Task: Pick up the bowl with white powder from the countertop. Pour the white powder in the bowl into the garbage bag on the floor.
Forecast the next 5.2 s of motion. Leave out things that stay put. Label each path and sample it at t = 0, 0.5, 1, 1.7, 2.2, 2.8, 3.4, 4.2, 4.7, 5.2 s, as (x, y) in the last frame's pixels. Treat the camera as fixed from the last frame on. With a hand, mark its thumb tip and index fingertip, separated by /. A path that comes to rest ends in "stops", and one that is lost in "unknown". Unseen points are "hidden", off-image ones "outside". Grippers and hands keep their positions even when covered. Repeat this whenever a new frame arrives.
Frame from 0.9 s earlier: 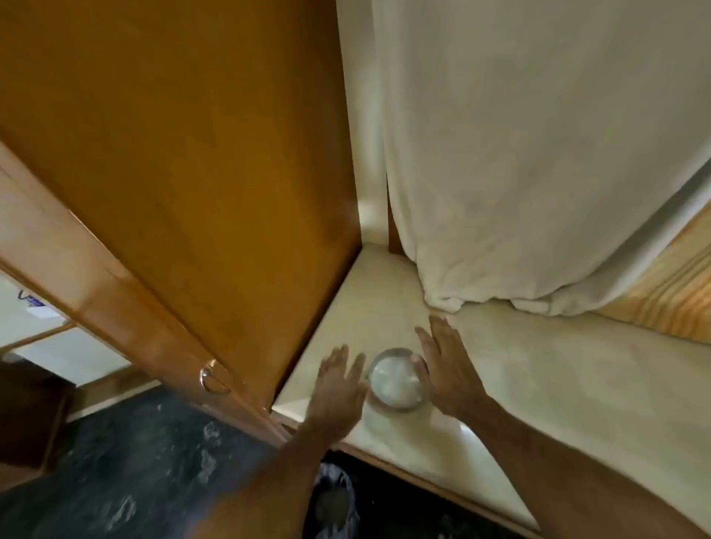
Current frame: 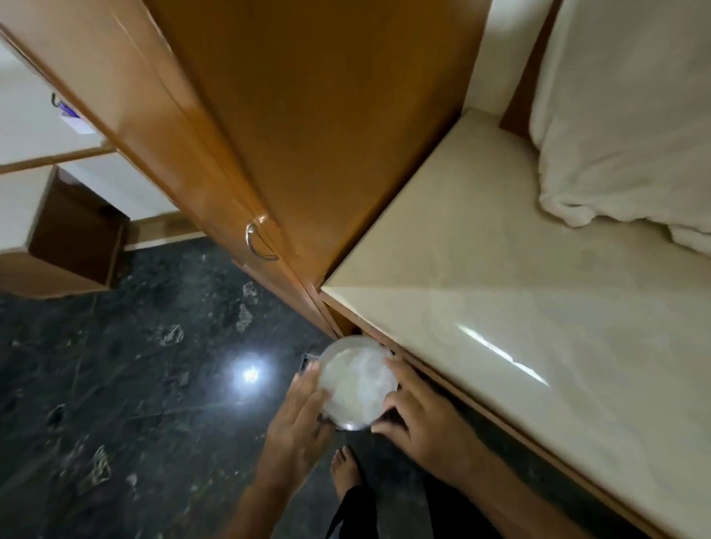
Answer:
round steel bowl: (355, 382) (334, 382) (345, 374) (346, 368) (349, 377) (346, 379) (345, 373) (348, 380) stops
left hand: (343, 416)/(331, 393) (324, 395)/(321, 378) (324, 359)/(337, 370) (325, 367)/(341, 368) (333, 378)/(344, 374) (327, 378)/(340, 380) (329, 378)/(340, 376) (331, 382)/(343, 380) (331, 379)/(342, 377) (330, 376)/(337, 381)
right hand: (371, 426)/(389, 411) (350, 394)/(354, 374) (351, 367)/(357, 355) (330, 408)/(341, 372) (322, 404)/(336, 367) (339, 396)/(356, 366) (332, 415)/(340, 379) (335, 413)/(345, 377) (328, 404)/(340, 367) (364, 365)/(376, 359)

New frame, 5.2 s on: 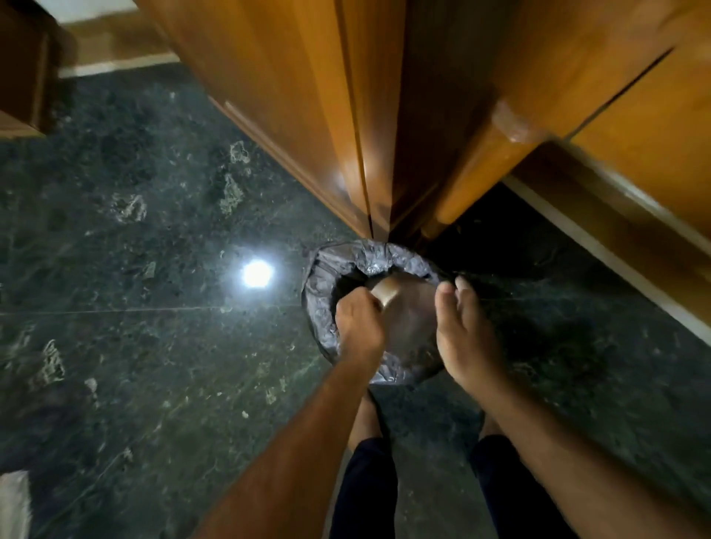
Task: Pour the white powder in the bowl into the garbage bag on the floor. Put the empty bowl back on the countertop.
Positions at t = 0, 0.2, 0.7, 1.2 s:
round steel bowl: (404, 310) (437, 312) hidden hidden
left hand: (362, 294)/(376, 307) (402, 321)/(405, 337) unknown
right hand: (438, 283)/(455, 275) (460, 278)/(433, 275) unknown

